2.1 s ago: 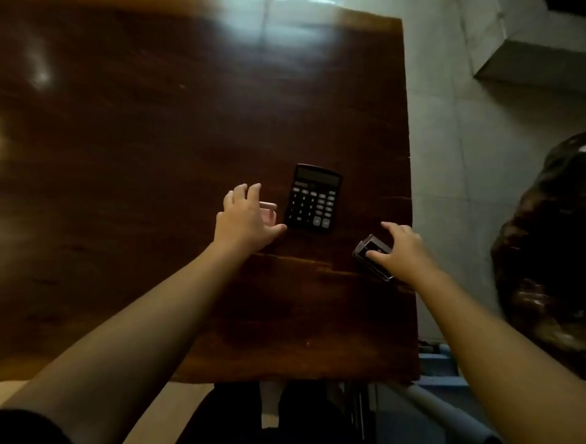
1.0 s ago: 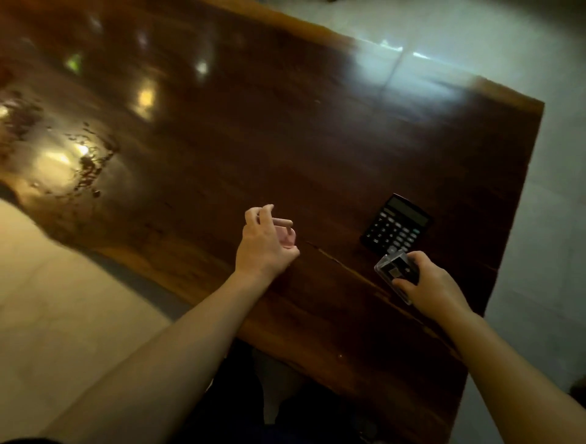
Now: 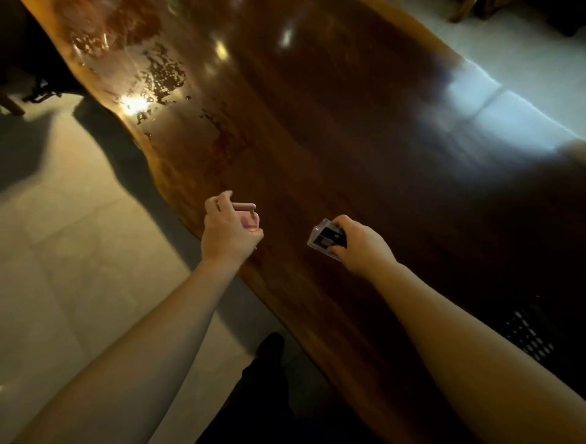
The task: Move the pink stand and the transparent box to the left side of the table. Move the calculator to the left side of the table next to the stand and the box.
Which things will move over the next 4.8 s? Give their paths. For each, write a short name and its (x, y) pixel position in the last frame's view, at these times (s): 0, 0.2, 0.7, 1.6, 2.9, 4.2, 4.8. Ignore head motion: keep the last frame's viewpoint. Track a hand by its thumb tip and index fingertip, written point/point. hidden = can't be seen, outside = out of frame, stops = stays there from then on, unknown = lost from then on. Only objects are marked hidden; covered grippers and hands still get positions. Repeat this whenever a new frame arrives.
pink chair-shaped stand: (242, 219) (229, 208) (223, 205) (221, 212) stops
transparent box: (332, 240) (301, 230) (269, 226) (276, 226) stops
black calculator: (534, 331) (534, 331) (534, 331) (534, 331) (541, 332) (381, 241) (325, 222)
left hand: (262, 230)/(230, 192) (249, 218)/(216, 181) (242, 213)/(202, 175) (320, 243)/(299, 204) (451, 322)/(443, 276) (299, 287)/(272, 256) (258, 282)/(230, 257)
right hand: (332, 248)/(331, 226) (299, 236)/(297, 213) (269, 234)/(264, 210) (368, 263)/(387, 231) (491, 313)/(564, 308) (346, 253)/(383, 209) (297, 239)/(324, 191)

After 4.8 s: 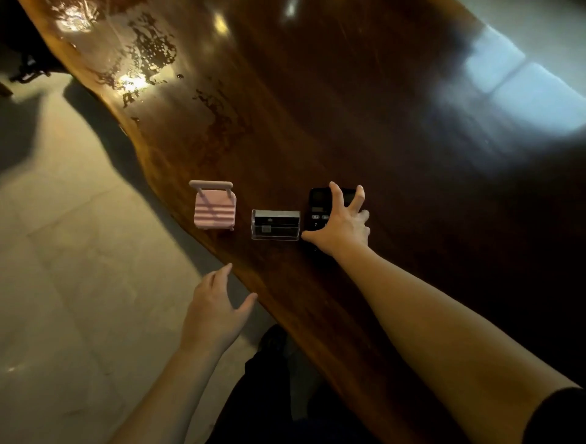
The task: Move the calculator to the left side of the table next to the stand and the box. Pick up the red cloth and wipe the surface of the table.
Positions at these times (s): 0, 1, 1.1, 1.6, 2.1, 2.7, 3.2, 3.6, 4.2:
left hand: (256, 288)/(226, 259) (437, 282)/(435, 235) (510, 340)/(503, 276) outside unknown
right hand: (300, 238)/(330, 184) (499, 346)/(525, 310) (577, 424)/outside unknown

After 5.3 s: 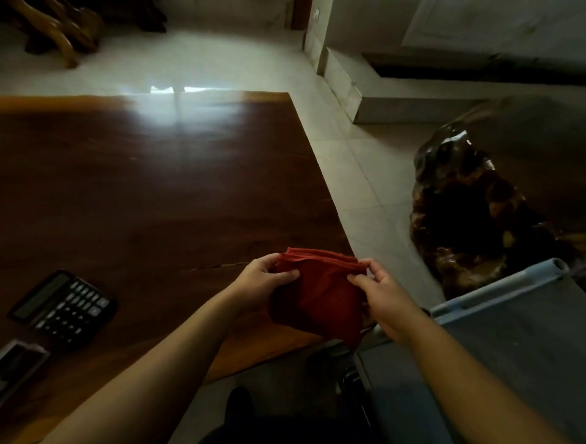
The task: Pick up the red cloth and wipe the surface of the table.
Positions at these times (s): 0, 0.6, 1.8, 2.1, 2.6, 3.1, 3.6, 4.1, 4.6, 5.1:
red cloth: (318, 293) (341, 256) (326, 249) (306, 249) (272, 272) (324, 304) (330, 266) (277, 279) (319, 308) (335, 263)
left hand: (298, 272)/(299, 262) (323, 244)/(321, 242) (266, 326)/(229, 293) (267, 329)/(228, 294) (269, 329)/(229, 291) (269, 331)/(228, 292) (266, 329)/(227, 292) (268, 328)/(228, 291) (266, 324)/(228, 290) (264, 323)/(228, 292)
right hand: (348, 274)/(345, 268) (359, 235)/(358, 232) (305, 254)/(307, 234) (284, 255)/(287, 233) (253, 291)/(250, 265) (303, 317)/(305, 288) (302, 269)/(310, 249) (251, 298)/(251, 271) (297, 326)/(297, 296) (306, 264)/(315, 245)

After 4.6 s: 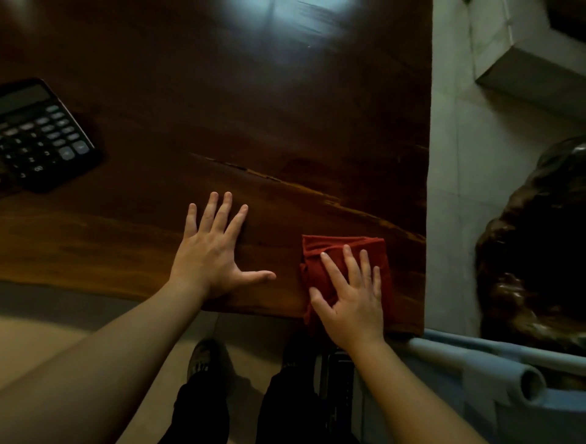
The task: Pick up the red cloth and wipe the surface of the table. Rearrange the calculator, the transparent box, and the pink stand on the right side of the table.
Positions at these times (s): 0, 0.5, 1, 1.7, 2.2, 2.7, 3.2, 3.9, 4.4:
transparent box: outside outside outside outside outside outside outside outside (65, 147)
black calculator: (38, 135) (38, 135) (38, 135) (38, 135) (38, 135) (38, 135) (38, 135) (31, 131) (152, 111)
red cloth: (346, 279) (385, 232) (328, 197) (338, 268) (335, 269) (336, 241) stops
left hand: (273, 270)/(243, 205) (272, 267)/(242, 207) (272, 264)/(243, 206) (274, 258)/(244, 201) (234, 246)/(187, 209) (45, 193)/outside outside outside (59, 149)/(58, 123)
right hand: (312, 289)/(327, 253) (357, 217)/(379, 199) (291, 198)/(310, 171) (299, 290)/(303, 247) (293, 270)/(301, 245) (165, 196)/(189, 156) outside/(6, 88) outside (117, 149)/(145, 71)

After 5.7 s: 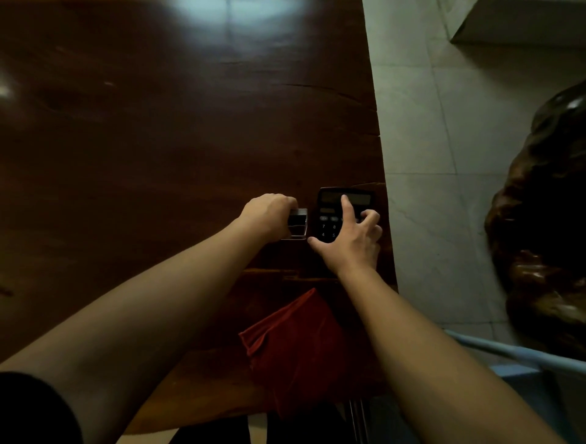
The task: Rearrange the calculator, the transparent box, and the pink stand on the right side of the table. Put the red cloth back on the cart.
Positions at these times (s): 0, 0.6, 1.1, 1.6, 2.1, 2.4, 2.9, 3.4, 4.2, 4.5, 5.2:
pink chair-shaped stand: outside outside outside outside outside outside outside (172, 220) (224, 214) stops
left hand: (287, 231)/(295, 211) (285, 232)/(278, 187) (187, 263)/(158, 216) outside outside outside outside (189, 244)/(147, 187) (237, 231)/(184, 180) (214, 282)/(200, 252) (268, 325)/(262, 288)
right hand: (311, 239)/(346, 199) (306, 241)/(347, 198) (211, 258)/(240, 201) outside outside outside (7, 340)/(21, 289) (194, 286)/(213, 245) (271, 290)/(284, 254) (255, 320)/(270, 272) (313, 357)/(344, 333)

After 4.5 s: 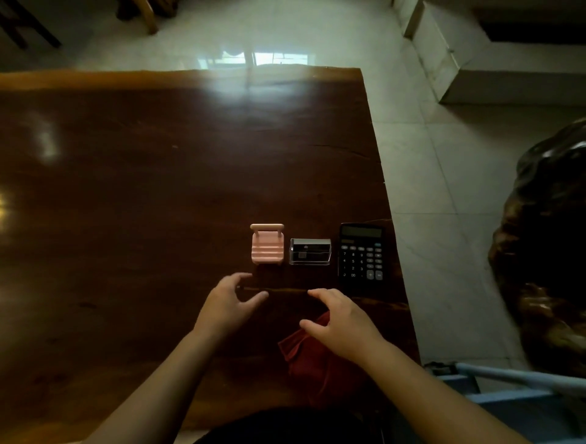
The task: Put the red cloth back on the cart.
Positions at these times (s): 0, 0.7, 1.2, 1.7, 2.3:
red cloth: (322, 362) (322, 362) (332, 359) (332, 361) (361, 391)
left hand: (265, 294)/(251, 272) (307, 329)/(298, 302) (337, 329)/(325, 308) (336, 330)/(329, 324) (331, 351)/(337, 341)
right hand: (300, 321)/(309, 286) (346, 351)/(369, 335) (367, 362)/(385, 351) (365, 367)/(375, 367) (391, 423)/(402, 419)

